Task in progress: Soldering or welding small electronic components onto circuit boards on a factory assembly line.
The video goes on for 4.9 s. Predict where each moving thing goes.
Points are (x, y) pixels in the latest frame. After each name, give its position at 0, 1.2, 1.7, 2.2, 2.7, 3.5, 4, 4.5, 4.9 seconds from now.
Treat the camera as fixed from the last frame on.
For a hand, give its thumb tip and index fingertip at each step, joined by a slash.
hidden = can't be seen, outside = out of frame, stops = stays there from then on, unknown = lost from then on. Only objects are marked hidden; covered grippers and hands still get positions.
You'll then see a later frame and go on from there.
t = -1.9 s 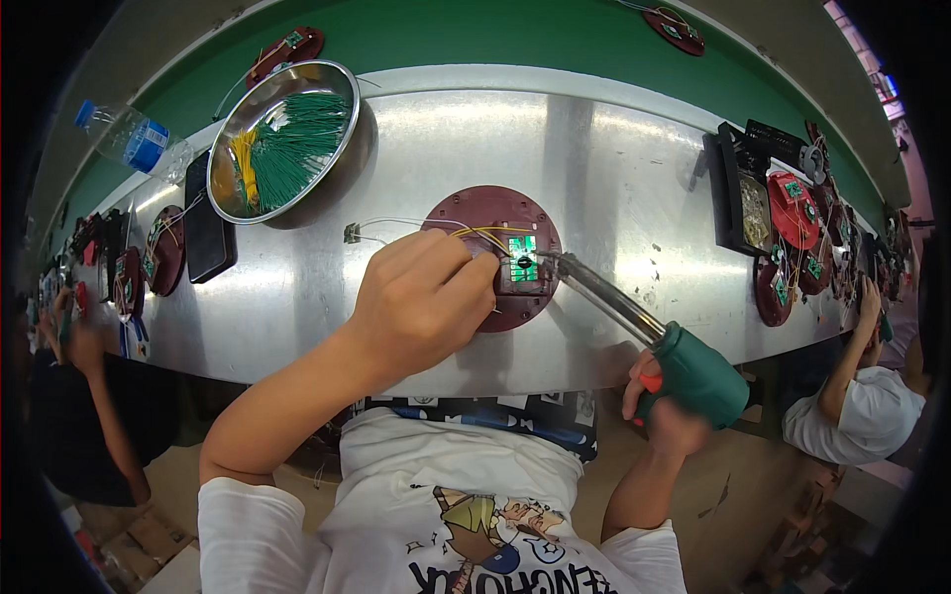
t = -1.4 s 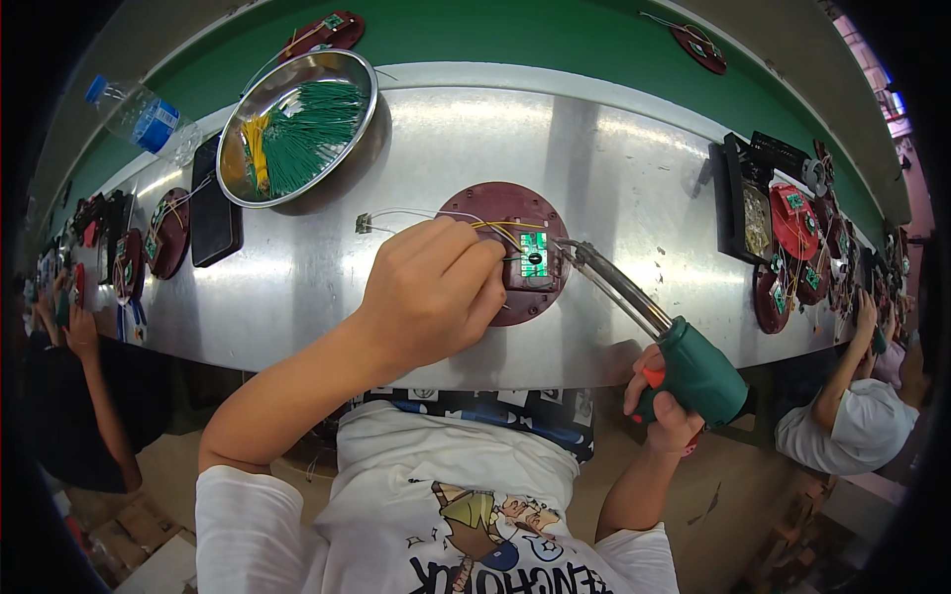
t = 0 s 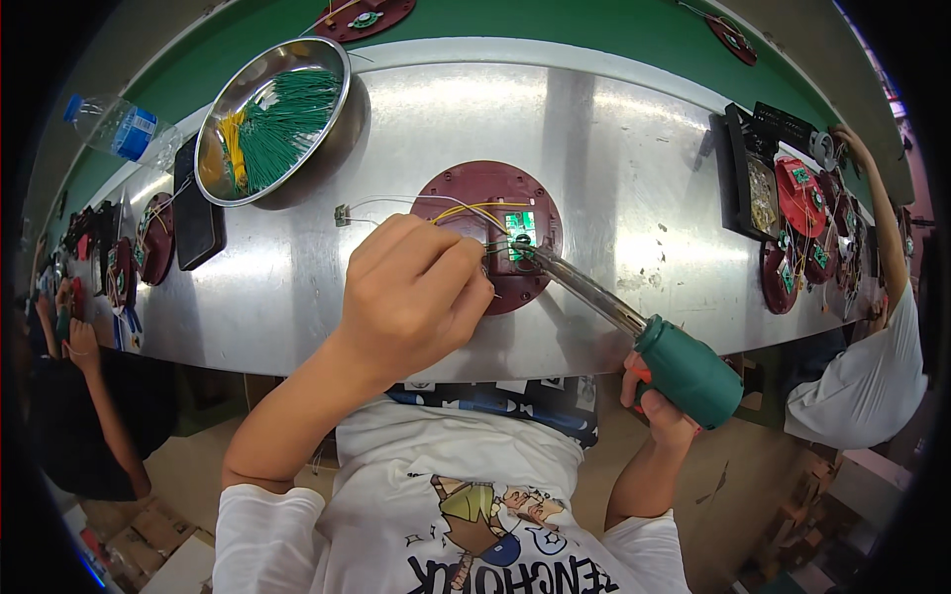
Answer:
green soldering gun: (681, 365) (776, 328) (778, 312) (776, 315) (777, 316) (728, 341) (653, 367) (660, 367) (684, 360)
maroon disc with circuit board: (487, 238) (551, 244) outside stops
maroon disc with circuit board: (364, 13) (364, 13) (494, 2) (462, 240) stops
left hand: (468, 267)/(474, 253) (535, 247)/(563, 178) (507, 20)/(478, 0) (337, 119)/(346, 92) (318, 83)/(321, 74) (388, 158)/(389, 140) (446, 252)/(445, 243) stops
right hand: (640, 395)/(639, 350) (745, 339)/(731, 304) (749, 320)/(739, 296) (749, 324)/(740, 296) (750, 321)/(741, 294) (693, 376)/(679, 322) (612, 393)/(614, 357) (617, 385)/(617, 363) (648, 400)/(639, 349)

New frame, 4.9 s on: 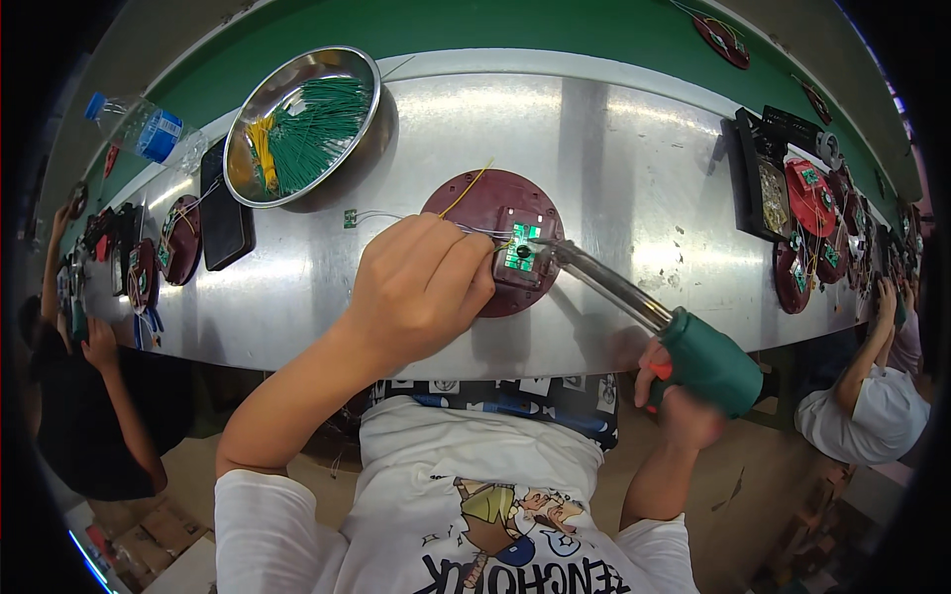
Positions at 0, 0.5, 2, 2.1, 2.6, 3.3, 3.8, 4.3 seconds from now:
green soldering gun: (701, 356) (701, 356) (715, 340) (720, 341) (725, 318) (769, 327) (780, 316) (789, 305)
maroon disc with circuit board: (492, 242) (492, 242) (492, 241) (494, 241) (458, 231) (551, 16) stops
left hand: (475, 256)/(481, 245) (476, 256)/(484, 245) (471, 275)/(490, 245) (473, 272)/(490, 247) (431, 229)/(430, 222) (520, 81)/(493, 40) (300, 122)/(304, 95) (265, 384)/(259, 380)
right hand: (668, 395)/(658, 347) (665, 394)/(655, 340) (683, 378)/(667, 329) (687, 376)/(670, 328) (695, 353)/(691, 292) (752, 327)/(730, 302) (756, 319)/(732, 292) (775, 313)/(751, 283)

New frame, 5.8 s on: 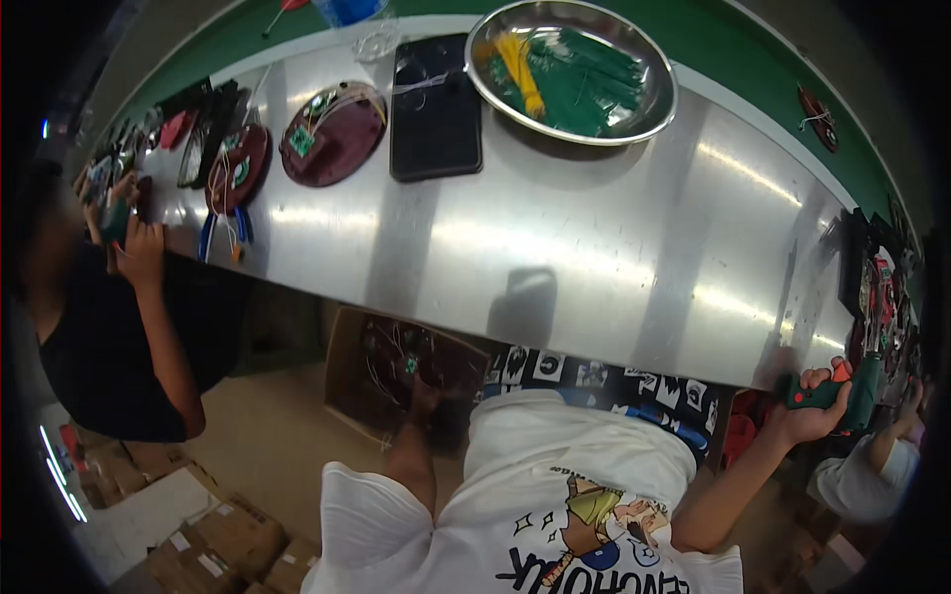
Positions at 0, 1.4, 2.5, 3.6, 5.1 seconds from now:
green soldering gun: (862, 389) (846, 387) (821, 374) (854, 391) (858, 378)
stack of maroon discs: (404, 364) (211, 200) (246, 137) (337, 141) (337, 141)
maroon disc with circuit board: hidden hidden hidden (756, 289) (746, 260)
left hand: (449, 389)/(434, 356) (173, 232)/(136, 211) (222, 121)/(204, 116) (738, 311)/(733, 246) (664, 70)/(660, 58)
right hand: (847, 387)/(843, 359) (829, 381)/(826, 354) (809, 372)/(811, 347) (844, 388)/(841, 360) (841, 383)/(838, 353)

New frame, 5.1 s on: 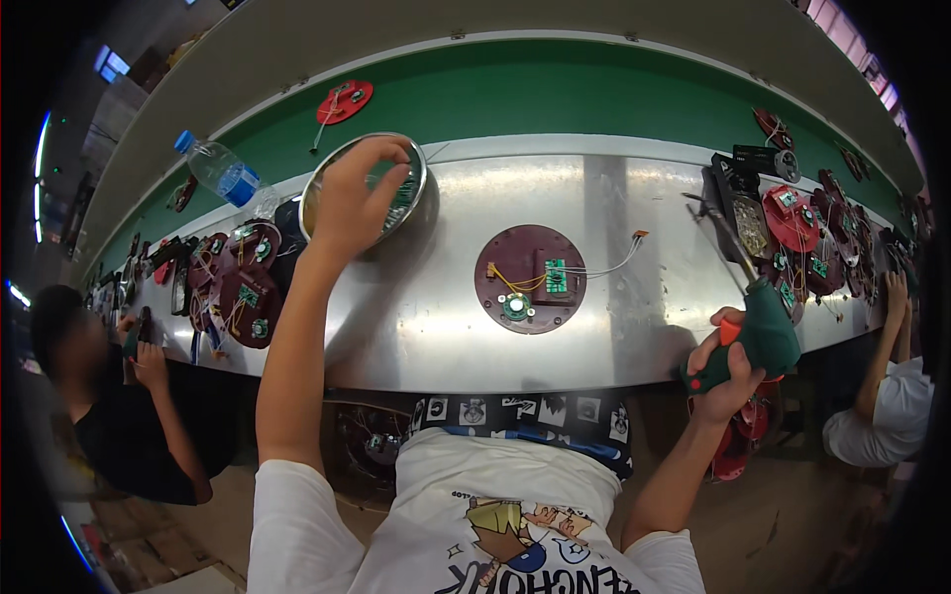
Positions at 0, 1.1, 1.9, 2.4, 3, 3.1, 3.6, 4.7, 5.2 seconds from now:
green soldering gun: (767, 327) (686, 360) (690, 359) (695, 357) (696, 357) (707, 351) (702, 347) (697, 360) (690, 363)
short green wire: hidden (534, 277) (534, 277) (535, 276) (534, 274) (535, 275) (595, 349) (588, 365) (585, 363)
left hand: (403, 171)/(401, 162) (521, 285)/(522, 282) (525, 282)/(523, 281) (522, 283)/(524, 280) (521, 280)/(519, 278) (523, 287)/(522, 283) (585, 351)/(585, 343) (574, 365)/(572, 357) (572, 368)/(570, 357)
right hand: (738, 343)/(731, 312) (655, 393)/(652, 348) (665, 388)/(659, 357) (666, 391)/(661, 355) (664, 392)/(659, 349) (661, 389)/(661, 347) (597, 365)/(643, 327) (599, 373)/(635, 345) (591, 371)/(631, 341)

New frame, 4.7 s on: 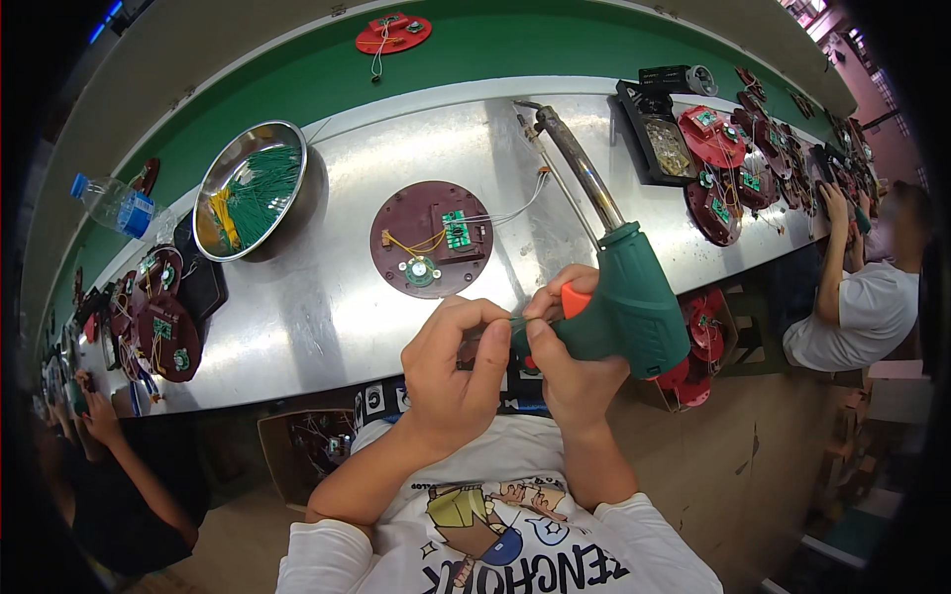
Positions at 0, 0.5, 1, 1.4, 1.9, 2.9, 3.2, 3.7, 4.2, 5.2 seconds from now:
green soldering gun: (639, 293) (631, 297) (627, 295) (645, 322) (611, 319) (624, 309) (624, 307) (621, 312) (613, 318) (667, 267)
short green wire: (517, 319) (513, 319) (509, 322) (513, 327) (440, 234) stops
left hand: (501, 323)/(498, 315) (500, 326)/(496, 315) (497, 323)/(495, 323) (493, 327)/(492, 326) (432, 247)/(428, 240) (431, 248)/(427, 243) (429, 244)/(425, 241) (430, 247)/(428, 240) stops
right hand: (532, 326)/(565, 288) (522, 325)/(559, 284) (516, 338)/(555, 287) (523, 334)/(575, 296) (568, 344)/(574, 312) (588, 344)/(583, 316) (589, 343)/(584, 315) (582, 344)/(577, 304) (578, 350)/(574, 312) (636, 299)/(624, 262)

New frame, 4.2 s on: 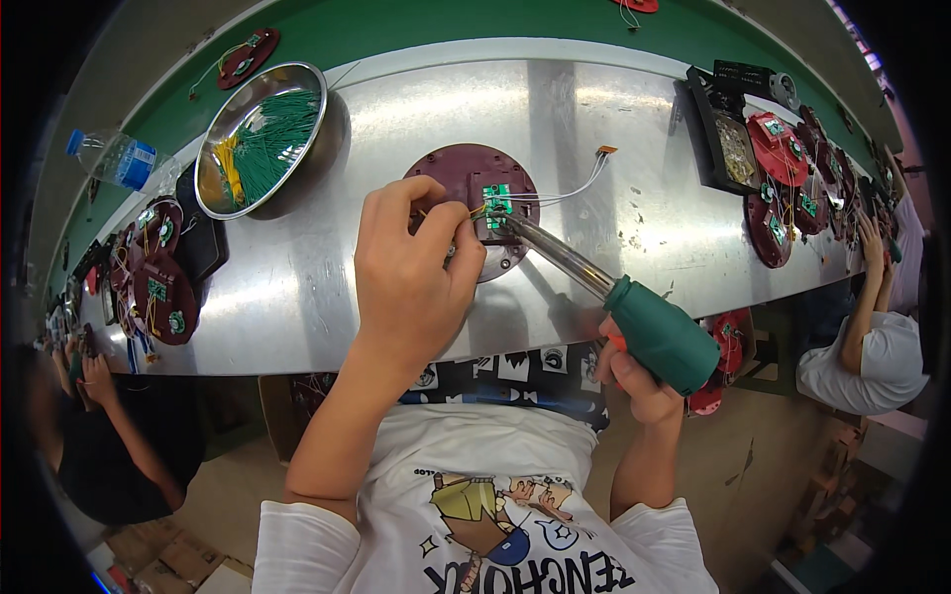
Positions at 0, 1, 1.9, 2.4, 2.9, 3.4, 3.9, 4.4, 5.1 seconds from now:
green soldering gun: (655, 330) (724, 287) (789, 335) (792, 338) (794, 302) (790, 283) (791, 288) (678, 332) (690, 333)
maroon disc with circuit board: (470, 214) (469, 219) outside stops
red disc with circuit board: (636, 4) (636, 4) (636, 4) (697, 6) (496, 215) (489, 220) stops
left hand: (462, 225)/(463, 213) (463, 228)/(462, 219) (635, 8)/outside (656, 18)/outside (471, 196)/(489, 140) (280, 135)/(283, 129) (309, 140)/(310, 130) (480, 218)/(480, 206) (480, 226)/(481, 215)
right hand: (612, 358)/(614, 315) (686, 316)/(678, 270) (768, 334)/(760, 299) (770, 334)/(764, 303) (774, 299)/(766, 268) (765, 284)/(756, 254) (757, 290)/(748, 257) (636, 350)/(638, 309) (643, 363)/(643, 329)

